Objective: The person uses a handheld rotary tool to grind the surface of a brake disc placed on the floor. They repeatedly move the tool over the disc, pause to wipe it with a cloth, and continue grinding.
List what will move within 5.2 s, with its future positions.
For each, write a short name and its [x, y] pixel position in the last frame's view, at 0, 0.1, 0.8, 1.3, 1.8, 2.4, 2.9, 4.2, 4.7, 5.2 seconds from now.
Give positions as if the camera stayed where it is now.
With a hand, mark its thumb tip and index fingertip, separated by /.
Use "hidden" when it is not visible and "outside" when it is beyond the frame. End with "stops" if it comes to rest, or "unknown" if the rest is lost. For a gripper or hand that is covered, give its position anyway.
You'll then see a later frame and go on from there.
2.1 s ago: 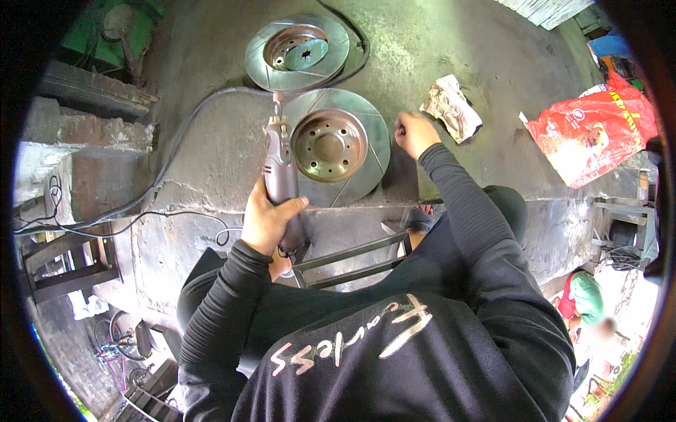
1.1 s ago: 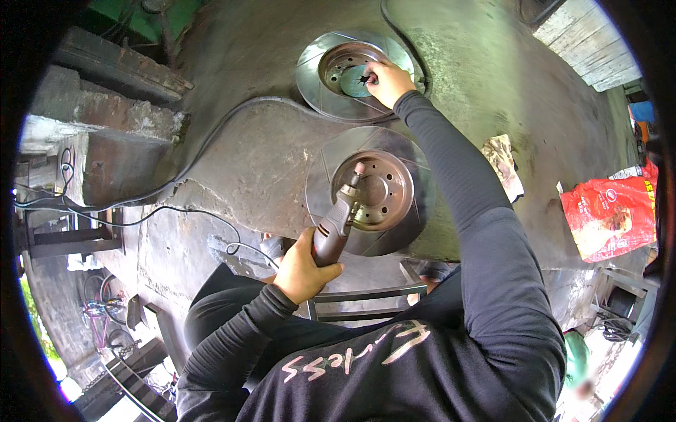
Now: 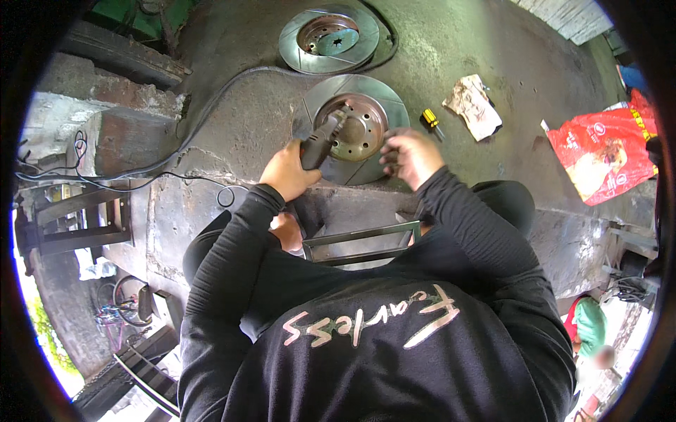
grey handheld rotary tool: [319, 143] [314, 139] [328, 123] [331, 120] [331, 120] [333, 130] [334, 130] [330, 138] [330, 132] [331, 130]
left hand: [317, 171]/[302, 146] [313, 166]/[296, 141] [314, 141]/[313, 110] [315, 136]/[320, 105] [318, 136]/[322, 106] [316, 143]/[323, 113] [315, 143]/[324, 115] [310, 148]/[323, 119] [313, 145]/[322, 117] [314, 144]/[324, 115]
right hand: [391, 138]/[389, 138] [359, 177]/[354, 171] [346, 240]/[335, 226] stops

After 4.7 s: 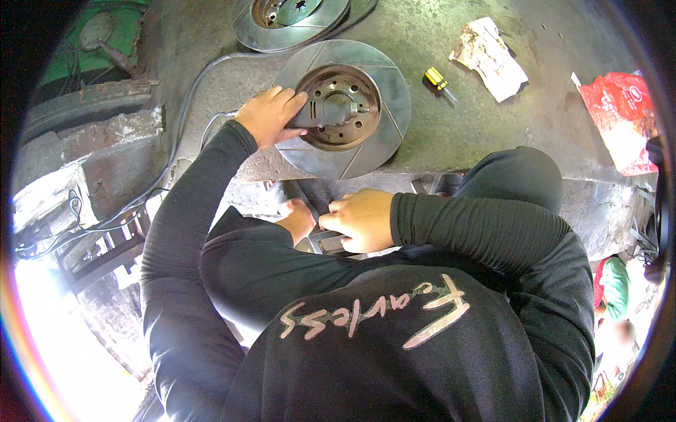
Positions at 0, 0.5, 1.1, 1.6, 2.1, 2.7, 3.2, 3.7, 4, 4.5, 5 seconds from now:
grey handheld rotary tool: [316, 113] [317, 109] [318, 119] [278, 102] [227, 174] [223, 181] [228, 207] [203, 229] [208, 229] [209, 232] [201, 244]
stained white cloth: [489, 59] [489, 59] [489, 59] [489, 59] [489, 59] [485, 52] [351, 91] [352, 94] [313, 98] [356, 94] [351, 98]
left hand: [299, 132]/[302, 97] [301, 130]/[304, 94] [299, 137]/[305, 101] [283, 125]/[261, 91] [177, 163]/[231, 148] [165, 162]/[209, 152] [210, 181]/[227, 176] [180, 209]/[205, 199] [186, 209]/[209, 197] [184, 211]/[204, 196] [177, 230]/[196, 208]
right hand: [347, 242]/[333, 226] [346, 241]/[332, 225] [348, 240]/[333, 225] [341, 230]/[327, 214] [368, 140]/[357, 115] [478, 57]/[484, 33] [371, 83]/[354, 62] [350, 84]/[346, 64] [338, 116]/[318, 111] [357, 83]/[341, 63] [347, 82]/[354, 60]

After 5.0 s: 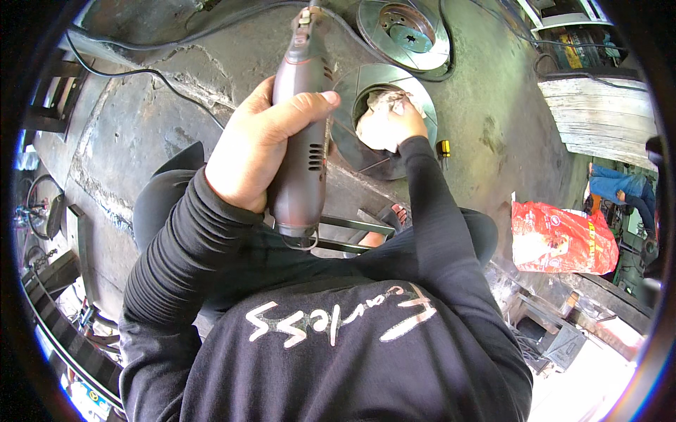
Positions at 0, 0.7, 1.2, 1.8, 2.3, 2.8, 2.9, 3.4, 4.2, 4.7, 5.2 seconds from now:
grey handheld rotary tool: [302, 132] [316, 122] [307, 124] [306, 127] [305, 128] [301, 123] [302, 121] [303, 114] [324, 122] [327, 104] [364, 76]
slotted steel brake disc: [383, 119] [383, 119] [383, 119] [383, 119] [383, 119] [383, 119] [383, 119] [383, 119] [378, 122] [369, 136] [366, 140]
stained white cloth: [380, 120] [409, 121] [420, 131] [422, 137] [364, 135] [382, 159] [359, 147] [457, 142] [475, 138] stops
left hand: [333, 94]/[319, 96] [343, 87]/[334, 85] [349, 86]/[327, 85] [347, 86]/[327, 82] [347, 85]/[327, 80] [333, 83]/[319, 81] [330, 82]/[318, 84] [330, 92]/[314, 89] [337, 111]/[328, 110] [338, 83]/[336, 92] [384, 68]/[376, 64]
right hand: [389, 108]/[399, 98] [422, 129]/[413, 129] [409, 132]/[396, 117] [409, 131]/[412, 123] [355, 129]/[363, 127] [366, 143]/[369, 141] [351, 124]/[351, 125] [459, 125]/[458, 118] [448, 94]/[427, 95] [446, 118]/[428, 134] [423, 170]/[399, 181]

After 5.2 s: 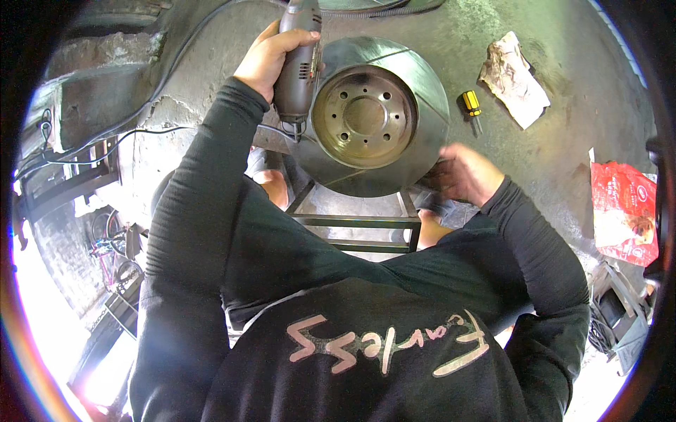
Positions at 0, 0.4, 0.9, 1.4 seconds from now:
grey handheld rotary tool: [298, 55] [319, 38] [307, 104] [331, 174]
left hand: [312, 34]/[314, 29] [333, 19]/[329, 14] [333, 116]/[293, 86] [342, 215]/[307, 159]
right hand: [439, 146]/[419, 160] [426, 199]/[416, 193] [422, 106]/[394, 100] [347, 155]/[325, 154]

